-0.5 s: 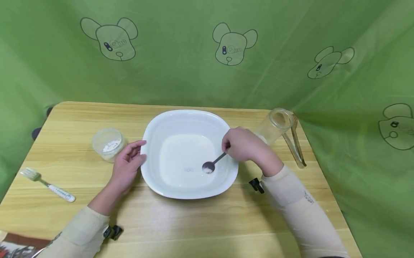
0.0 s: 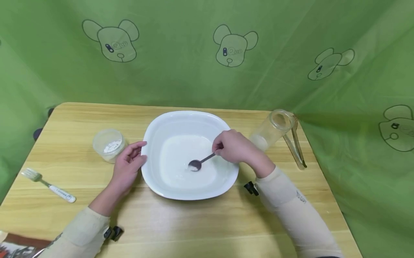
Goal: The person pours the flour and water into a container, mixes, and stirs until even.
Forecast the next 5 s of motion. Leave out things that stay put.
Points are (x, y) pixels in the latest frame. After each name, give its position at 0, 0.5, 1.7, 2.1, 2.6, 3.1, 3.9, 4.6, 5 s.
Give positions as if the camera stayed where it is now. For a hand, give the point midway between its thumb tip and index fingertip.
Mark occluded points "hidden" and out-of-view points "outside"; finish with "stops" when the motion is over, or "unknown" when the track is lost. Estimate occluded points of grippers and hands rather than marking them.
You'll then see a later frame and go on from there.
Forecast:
dark brown spoon: (208, 158) (197, 146) (188, 161) (198, 152) (198, 159) (218, 155) (202, 150) (197, 144) (211, 145)
right hand: (226, 150) (217, 143) (208, 155) (217, 150) (217, 155) (234, 151) (221, 147) (216, 142) (228, 140)

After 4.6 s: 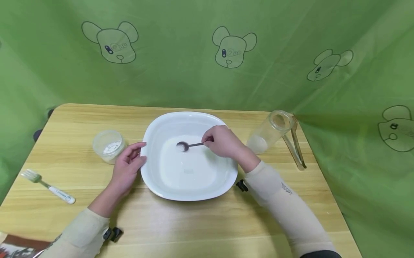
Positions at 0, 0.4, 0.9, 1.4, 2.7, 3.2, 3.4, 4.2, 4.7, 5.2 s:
dark brown spoon: (196, 145) (210, 146) (187, 160) (194, 150) (204, 167) (211, 150) (209, 162) (220, 163) (232, 160) (262, 167)
right hand: (215, 143) (227, 141) (207, 157) (213, 149) (223, 159) (228, 147) (227, 154) (239, 158) (255, 159) (287, 172)

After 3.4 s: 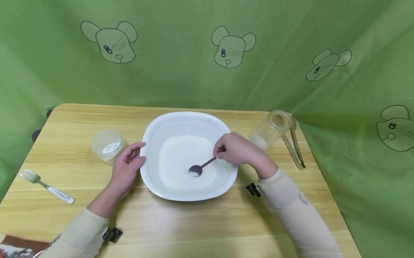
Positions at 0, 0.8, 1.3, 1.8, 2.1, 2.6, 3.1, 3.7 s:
dark brown spoon: (209, 162) (220, 163) (231, 160) (261, 167) (273, 181) (268, 189) (267, 194) (266, 195)
right hand: (227, 153) (238, 158) (254, 159) (287, 172) (298, 187) (292, 194) (290, 198) (286, 205)

